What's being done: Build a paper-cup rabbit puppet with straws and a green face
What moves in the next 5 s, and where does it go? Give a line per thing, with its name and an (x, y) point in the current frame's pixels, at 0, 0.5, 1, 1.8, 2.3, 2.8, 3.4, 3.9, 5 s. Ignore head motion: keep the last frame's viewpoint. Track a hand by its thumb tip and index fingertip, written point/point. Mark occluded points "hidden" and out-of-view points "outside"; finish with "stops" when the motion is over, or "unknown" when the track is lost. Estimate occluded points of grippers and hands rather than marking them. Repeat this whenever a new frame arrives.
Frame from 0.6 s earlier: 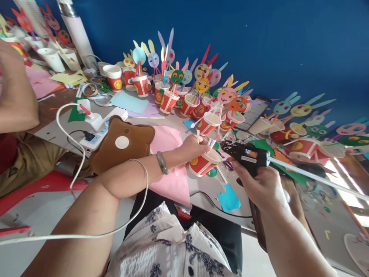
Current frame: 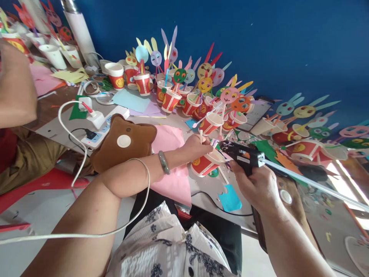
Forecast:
red paper cup with straws: (207, 162) (207, 163) (207, 162) (207, 162) (207, 161) (206, 148) stops
black hot glue gun: (243, 157) (242, 156) (242, 157) (237, 158) (254, 163) (268, 171) (246, 161) stops
left hand: (212, 149)/(204, 151) (212, 149)/(204, 150) (212, 149)/(204, 151) (211, 148)/(204, 150) (212, 148)/(207, 149) (210, 134)/(206, 135) (209, 128)/(205, 130) (210, 130)/(206, 132) (208, 131)/(205, 135)
right hand: (230, 162)/(247, 182) (227, 161)/(246, 181) (227, 162)/(244, 181) (226, 162)/(230, 170) (236, 164)/(235, 170) (265, 173)/(265, 162) (232, 168)/(232, 162) (216, 166)/(222, 169) (197, 190)/(209, 173)

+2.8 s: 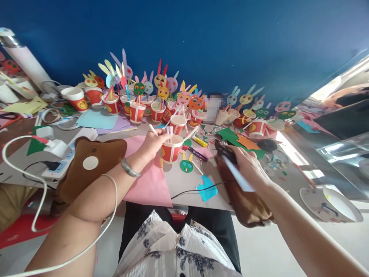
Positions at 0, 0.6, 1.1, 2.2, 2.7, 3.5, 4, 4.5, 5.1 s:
black hot glue gun: (227, 154) (211, 150) stops
green paper rabbit face with yellow ears: (186, 165) (186, 165) (186, 165) (186, 165) (186, 165) (179, 169) (188, 159) (201, 145) (206, 156)
left hand: (172, 135)/(169, 137) (170, 130)/(167, 132) (171, 132)/(167, 134) (170, 133)/(167, 137) (170, 134)/(167, 137) (169, 133)/(164, 137) (172, 135)/(167, 138) (176, 140)/(170, 141) (178, 141)/(174, 143)
right hand: (225, 156)/(224, 147) (200, 159)/(200, 154) (189, 161)/(196, 162) (176, 188)/(184, 170) (181, 178)/(178, 162) (185, 173)/(184, 175) (219, 152)/(216, 145) (212, 148)/(211, 144) (210, 158)/(211, 158)

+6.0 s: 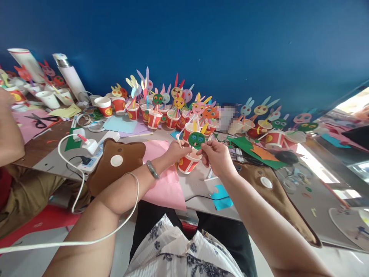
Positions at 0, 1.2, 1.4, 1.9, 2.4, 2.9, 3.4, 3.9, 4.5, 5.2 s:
red paper cup with straws: (189, 162) (189, 160) (191, 161) (197, 164) (198, 167) (199, 167) (198, 166) (197, 165) (196, 166) (195, 168)
green paper rabbit face with yellow ears: (197, 140) (194, 138) (196, 137) (201, 141) (203, 144) (203, 144) (201, 144) stops
left hand: (193, 150)/(189, 150) (199, 144)/(193, 147) (200, 145)/(196, 146) (207, 148)/(204, 145) (206, 152)/(203, 151) (207, 151)/(204, 152) (206, 149)/(200, 153) (202, 148)/(198, 151) (201, 149)/(199, 150) (198, 149)/(197, 151)
right hand: (198, 142)/(203, 147) (207, 149)/(207, 143) (232, 146)/(236, 142) (203, 149)/(200, 147) (203, 150)/(202, 151) (200, 149)/(201, 154) (199, 149)/(199, 154) stops

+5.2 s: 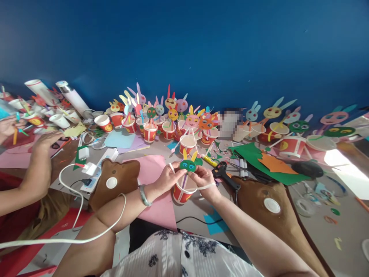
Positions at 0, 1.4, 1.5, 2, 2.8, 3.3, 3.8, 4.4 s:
red paper cup with straws: (184, 190) (183, 184) (182, 180) (181, 172) stops
green paper rabbit face with yellow ears: (187, 165) (185, 160) (182, 157) (180, 153) (180, 156) (180, 156) (180, 156) (184, 159)
left hand: (188, 169)/(188, 170) (187, 167)/(186, 166) (184, 163)/(184, 163) (180, 158)/(179, 159) (183, 161)/(183, 158) (182, 160)/(183, 158) (182, 159)/(183, 159) (184, 165)/(186, 159)
right hand: (187, 171)/(190, 173) (193, 166)/(192, 169) (195, 165)/(192, 166) (189, 171)/(187, 164) (183, 180)/(183, 163) stops

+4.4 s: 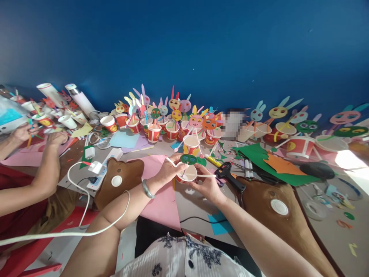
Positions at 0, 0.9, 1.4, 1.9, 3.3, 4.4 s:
red paper cup with straws: (186, 174) (181, 156) (163, 143) (166, 143) (164, 141) (186, 171)
green paper rabbit face with yellow ears: (188, 159) (182, 137) (162, 128) (164, 129) (161, 127) (188, 149)
left hand: (188, 164)/(190, 158) (184, 163)/(181, 154) (168, 147)/(161, 140) (170, 147)/(163, 138) (169, 146)/(160, 138) (191, 182)/(193, 165)
right hand: (185, 180)/(188, 165) (193, 174)/(196, 158) (191, 179)/(191, 171) (190, 181)/(187, 175) (188, 183)/(185, 179) (254, 188)/(251, 189)

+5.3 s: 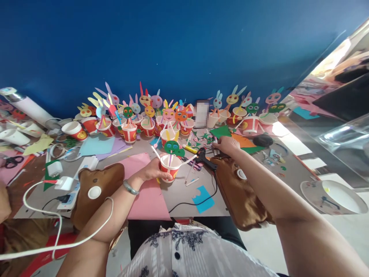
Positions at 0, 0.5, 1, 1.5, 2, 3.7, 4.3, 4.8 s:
red paper cup with straws: (170, 168) (170, 167) (170, 168) (170, 167) (170, 176) (173, 181) (173, 179) (178, 179)
green paper rabbit face with yellow ears: (172, 147) (172, 147) (171, 147) (170, 146) (175, 151) (181, 156) (179, 154) (185, 158)
left hand: (173, 179)/(173, 160) (173, 179)/(175, 161) (173, 178)/(176, 164) (173, 177)/(176, 163) (168, 188)/(177, 171) (170, 199)/(181, 174) (171, 197)/(182, 171) (176, 197)/(182, 173)

